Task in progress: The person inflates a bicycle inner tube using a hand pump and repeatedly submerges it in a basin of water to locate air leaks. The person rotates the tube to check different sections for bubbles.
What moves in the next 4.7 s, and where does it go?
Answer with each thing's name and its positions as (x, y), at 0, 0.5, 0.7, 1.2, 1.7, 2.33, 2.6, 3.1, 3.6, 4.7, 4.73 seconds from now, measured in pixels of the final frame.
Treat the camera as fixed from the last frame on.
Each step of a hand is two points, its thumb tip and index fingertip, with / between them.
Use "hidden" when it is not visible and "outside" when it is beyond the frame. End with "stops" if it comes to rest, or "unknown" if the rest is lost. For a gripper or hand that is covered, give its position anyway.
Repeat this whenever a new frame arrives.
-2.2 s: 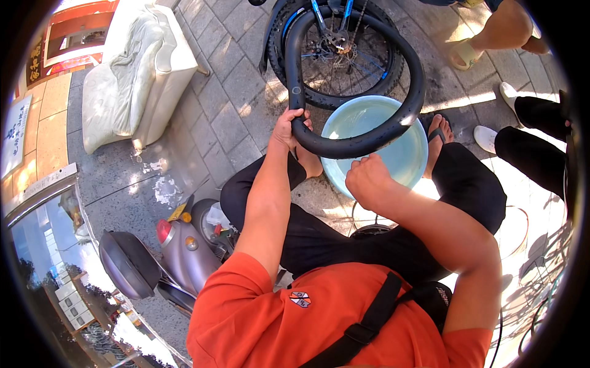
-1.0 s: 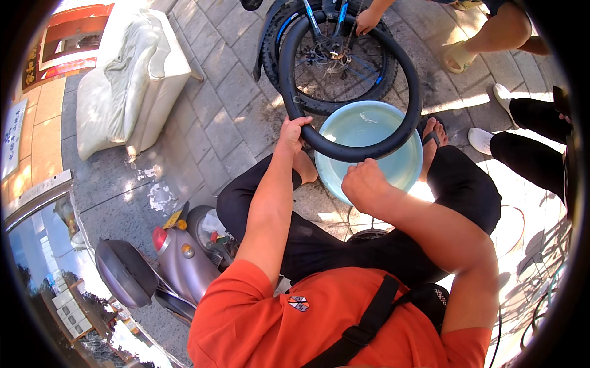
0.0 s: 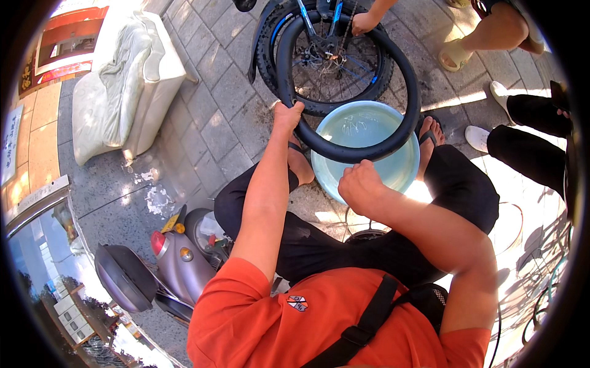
black bicycle inner tube: (348, 155) (353, 160) (354, 160) (357, 154) (357, 154) (357, 158) (359, 158) (360, 157) (361, 151) (331, 120) (328, 120)
left hand: (303, 105)/(296, 107) (314, 115)/(308, 108) (312, 115)/(308, 108) (309, 100)/(303, 109) (310, 105)/(305, 111) (312, 113)/(307, 109) (312, 112)/(309, 110) (312, 111)/(313, 111) (315, 108)/(309, 109) (295, 97)/(300, 102) (292, 98)/(297, 103)
right hand: (356, 196)/(354, 186) (356, 197)/(353, 188) (357, 198)/(353, 188) (355, 199)/(351, 188) (355, 199)/(351, 188) (355, 196)/(352, 187) (355, 198)/(351, 187) (354, 199)/(350, 186) (356, 194)/(352, 186) (452, 244)/(454, 242) (448, 244)/(450, 243)

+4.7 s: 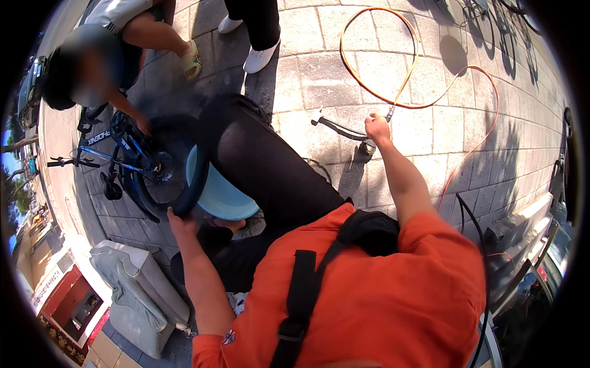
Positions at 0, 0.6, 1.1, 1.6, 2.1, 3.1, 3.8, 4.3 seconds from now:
black bicycle inner tube: (194, 191) (201, 186) (214, 180) (196, 187) (196, 187) (242, 162) (241, 160) (246, 155)
air inflator with gauge and orange hose: (367, 144) (367, 150) (311, 71) (122, 142) (148, 158) (178, 128) (177, 128) (183, 126)
left hand: (168, 207)/(177, 204) (173, 210)/(179, 213) (187, 205)/(188, 214) (140, 188)/(132, 178) (134, 150)/(141, 142) (163, 144)/(169, 132) (162, 135)/(165, 131) (166, 133)/(168, 127)
right hand: (365, 116)/(369, 112) (340, 138)/(343, 136) (308, 57)/(308, 58) (121, 63)/(123, 59) (136, 146)/(136, 140) (160, 132)/(165, 125) (163, 139)/(161, 125) (168, 132)/(167, 125)

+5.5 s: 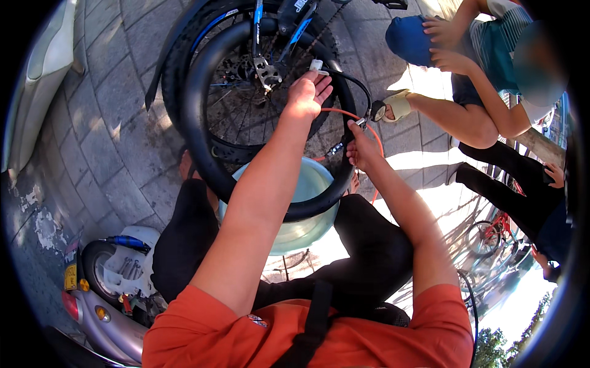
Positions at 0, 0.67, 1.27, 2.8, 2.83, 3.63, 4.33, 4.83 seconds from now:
black bicycle inner tube: (302, 211) (299, 213) (288, 210) (284, 169) (288, 171) (255, 198) (281, 219) (287, 203)
air inflator with gauge and orange hose: (356, 131) (353, 134) (382, 145) (361, 305) (361, 305) hidden hidden hidden
light blue plastic basin: (291, 202) (291, 202) (291, 202) (291, 202) (291, 202) (283, 191) (294, 202) (294, 202)
left hand: (313, 69)/(318, 70) (330, 71)/(326, 72) (313, 54)/(317, 60) (226, 164)/(221, 162) (230, 163)/(225, 160) (209, 181)/(207, 179) (250, 201)/(242, 196) (269, 196)/(254, 192)
right hand: (351, 121)/(349, 144) (341, 131)/(351, 147) (376, 133)/(379, 142) (439, 206)/(432, 203) (423, 204)/(416, 204) (331, 181)/(336, 179) (336, 189)/(339, 191) (324, 186)/(333, 186)

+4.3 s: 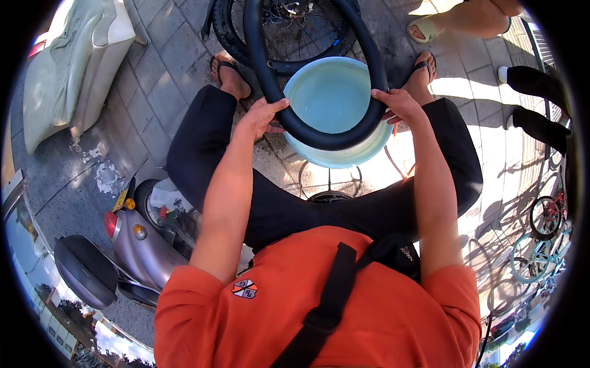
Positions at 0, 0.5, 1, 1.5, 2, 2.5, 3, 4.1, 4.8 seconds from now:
black bicycle inner tube: (330, 141) (337, 130) (339, 122) (340, 123) stops
left hand: (289, 99)/(285, 103) (312, 105)/(301, 109) (313, 103)/(308, 111) (313, 103)/(304, 107) (314, 101)/(304, 106) (313, 102)/(304, 106) (314, 101)/(306, 106) (314, 103)/(308, 108) (315, 103)/(310, 111)
right hand: (372, 90)/(380, 101) (368, 103)/(379, 106) (364, 103)/(375, 107) (364, 101)/(372, 109) stops

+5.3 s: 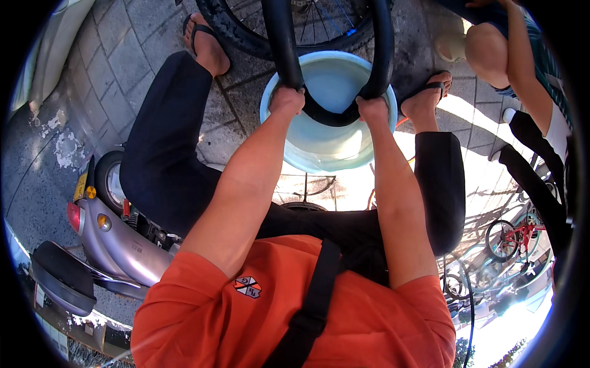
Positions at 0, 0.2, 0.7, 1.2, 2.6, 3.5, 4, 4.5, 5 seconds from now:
black bicycle inner tube: (332, 119) (332, 119) (331, 119) (330, 119) (330, 119) (331, 119) (324, 117) (316, 112) (312, 121)
left hand: (303, 90)/(295, 95) (303, 90)/(295, 95) (302, 90)/(295, 94) (302, 92)/(294, 96) (304, 91)/(293, 95) (302, 93)/(294, 94) (301, 92)/(291, 94) (296, 90)/(289, 90) (283, 83)/(270, 95)
right hand: (358, 98)/(362, 107) (357, 98)/(362, 107) (357, 97)/(362, 104) (356, 100)/(362, 103) (357, 98)/(362, 106) (356, 97)/(361, 105) (355, 97)/(362, 101) (354, 99)/(358, 98) (371, 106)/(375, 111)

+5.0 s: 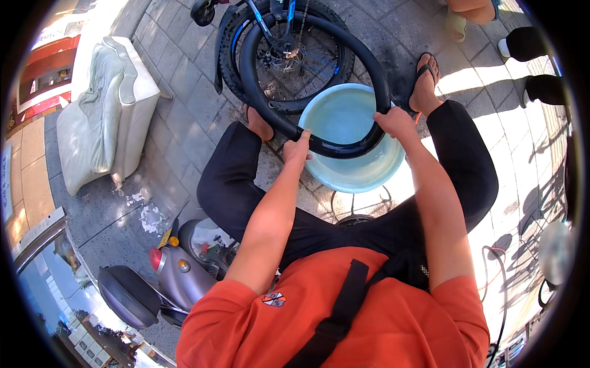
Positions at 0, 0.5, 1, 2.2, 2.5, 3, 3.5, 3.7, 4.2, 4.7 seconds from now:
black bicycle inner tube: (341, 151) (329, 149) (334, 146) (344, 137) (325, 155) (355, 159) (364, 168) (368, 167) (359, 152) (360, 147)
left hand: (309, 130)/(306, 144) (242, 89)/(243, 91) (245, 68)/(232, 73) (259, 27)/(244, 22) (246, 57)/(225, 55) (292, 113)/(291, 122) (318, 126)/(314, 132) (324, 127)/(322, 132) (329, 129)/(323, 138) (328, 125)/(327, 134)
right hand: (377, 118)/(387, 122) (363, 56)/(381, 50) (321, 27)/(332, 19) (372, 51)/(383, 45) (356, 54)/(371, 49) (373, 85)/(386, 87) (376, 119)/(393, 116) (380, 118)/(396, 118) (374, 119)/(387, 128) (374, 117)/(382, 125)

